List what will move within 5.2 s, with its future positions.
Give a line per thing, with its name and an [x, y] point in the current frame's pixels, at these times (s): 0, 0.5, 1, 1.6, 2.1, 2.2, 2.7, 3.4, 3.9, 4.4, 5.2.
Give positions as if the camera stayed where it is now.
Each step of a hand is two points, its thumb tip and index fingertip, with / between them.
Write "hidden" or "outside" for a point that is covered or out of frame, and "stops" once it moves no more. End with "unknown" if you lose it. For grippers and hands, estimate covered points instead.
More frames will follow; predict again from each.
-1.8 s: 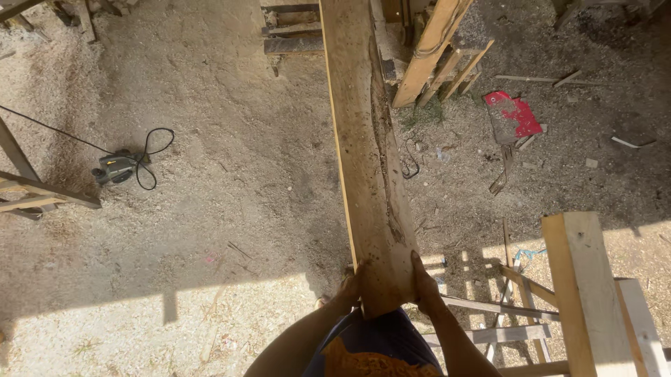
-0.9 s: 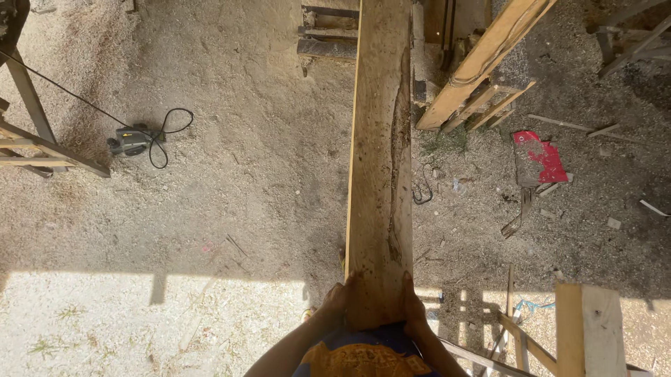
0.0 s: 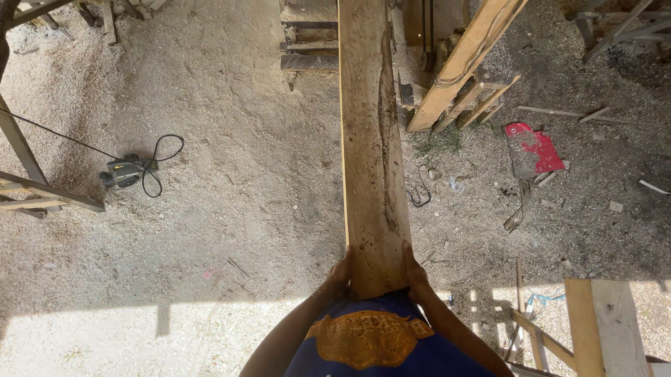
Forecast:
wide wooden plank: [370, 136] [367, 122] [367, 105] [368, 91] [365, 92] [365, 90] [366, 80] [366, 67] [365, 49] [363, 26] outside
left hand: [350, 240]/[362, 254] [347, 225]/[357, 241] [347, 208]/[358, 228] [349, 190]/[362, 210] [350, 186]/[364, 205] [350, 187]/[365, 207] [347, 182]/[359, 202] [347, 166]/[357, 187] [346, 150]/[355, 173] [345, 131]/[355, 152] [346, 107]/[356, 131]
right hand: [406, 237]/[397, 257] [400, 220]/[389, 239] [398, 202]/[389, 224] [399, 182]/[385, 206] [396, 178]/[385, 201] [395, 179]/[385, 203] [396, 169]/[386, 195] [394, 152]/[386, 181] [393, 133]/[385, 162] [390, 114]/[382, 145] [389, 90]/[380, 123]

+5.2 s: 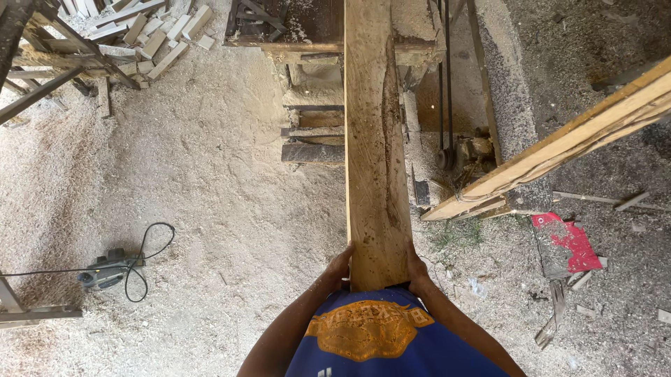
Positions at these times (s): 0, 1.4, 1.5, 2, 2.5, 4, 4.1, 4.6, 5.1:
wide wooden plank: [373, 115] [369, 101] [370, 96] [370, 95] [369, 75] [367, 28] [368, 27] [368, 18] outside
left hand: [354, 237]/[366, 255] [351, 209]/[360, 231] [351, 209]/[360, 232] [350, 202]/[360, 224] [348, 183]/[358, 206] [350, 143]/[359, 166] [349, 139]/[359, 162] [357, 109]/[342, 123] [275, 126]/[270, 143]
right hand: [406, 228]/[394, 250] [399, 195]/[389, 220] [397, 194]/[390, 217] [399, 183]/[387, 207] [397, 165]/[389, 194] [393, 121]/[386, 154] [393, 118]/[385, 150] [373, 100]/[402, 105] [288, 113]/[302, 119]

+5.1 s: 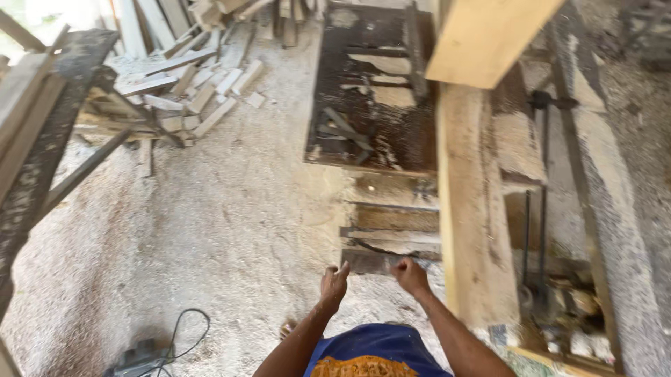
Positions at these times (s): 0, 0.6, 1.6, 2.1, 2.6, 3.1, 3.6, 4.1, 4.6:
wide wooden plank: [467, 126] [467, 126] [467, 126] [467, 126] [467, 126] [467, 126] outside outside outside
left hand: [350, 258]/[337, 264] [285, 187]/[278, 194] [303, 21]/[301, 35] outside outside outside outside outside outside
right hand: [374, 258]/[387, 263] [271, 174]/[285, 182] [309, 14]/[311, 25] outside outside outside outside outside outside

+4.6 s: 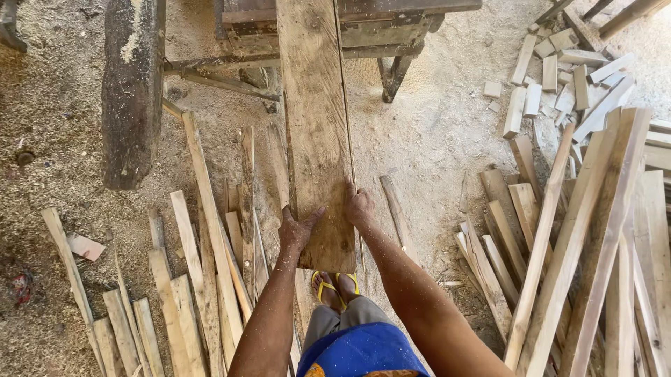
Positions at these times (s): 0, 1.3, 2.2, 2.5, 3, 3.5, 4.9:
wide wooden plank: [315, 105] [312, 115] [322, 131] [322, 133] [319, 136] [318, 136] [322, 161]
long narrow wood strip: [348, 115] [352, 147] [357, 169] [358, 177] [358, 192] [361, 207] [367, 248]
left hand: [326, 207]/[285, 202] [328, 248]/[287, 237] [336, 276]/[292, 263] [337, 289]/[292, 273] [338, 306]/[292, 288] [340, 325]/[293, 304] outside/[296, 352]
right hand: [346, 170]/[356, 189] [343, 218]/[359, 218] [352, 241]/[362, 248] [355, 252]/[371, 255] [349, 270]/[368, 269] [347, 301]/[355, 272] [362, 338]/[378, 328]

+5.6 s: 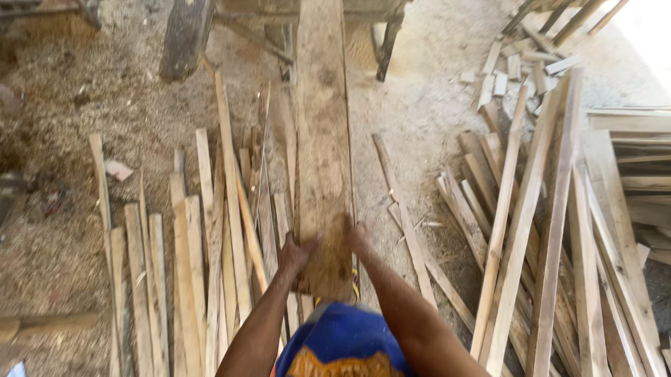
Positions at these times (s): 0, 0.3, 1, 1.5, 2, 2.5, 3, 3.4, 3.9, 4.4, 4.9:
wide wooden plank: [323, 120] [320, 132] [323, 151] [323, 157] [322, 168] [320, 192] [319, 195] [318, 165] [312, 94] [303, 39] [323, 95]
long narrow wood strip: [351, 126] [350, 140] [354, 162] [354, 169] [355, 179] [356, 196] [396, 190] [395, 165] [383, 119] [375, 104] [401, 133]
left hand: [326, 232]/[287, 226] [323, 238]/[284, 229] [325, 258]/[285, 249] [328, 272]/[286, 259] [326, 282]/[286, 269] [318, 298]/[288, 283] [317, 302]/[282, 295] [309, 257]/[286, 268] [306, 143]/[292, 172] [351, 84]/[333, 75] [432, 174]/[391, 170]
right hand: [346, 225]/[345, 198] [339, 223]/[349, 209] [365, 248]/[341, 229] [358, 260]/[336, 239] [345, 253]/[364, 254] [338, 261]/[359, 278] [404, 280]/[406, 281] [397, 252]/[417, 250] [388, 197]/[407, 181] [373, 171]/[399, 172] [403, 192]/[417, 190]

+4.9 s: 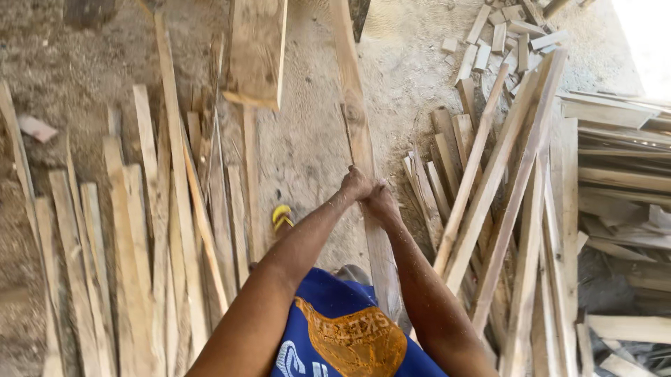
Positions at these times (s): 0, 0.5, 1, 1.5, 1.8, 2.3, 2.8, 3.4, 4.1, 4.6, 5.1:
long narrow wood strip: [356, 120] [343, 172] [290, 208] [258, 290] [197, 327] hidden hidden hidden hidden hidden hidden
left hand: [386, 169]/[345, 160] [367, 220]/[328, 203] [290, 355]/[268, 342] outside outside [280, 296]/[245, 293] [348, 192]/[328, 185] [394, 80]/[381, 78] outside outside outside
right hand: [354, 187]/[370, 184] [349, 244]/[350, 244] [306, 276]/[279, 247] [265, 352]/[237, 359] [230, 375]/outside [245, 293]/[230, 278] [336, 171]/[329, 164] [397, 63]/[392, 64] outside outside outside

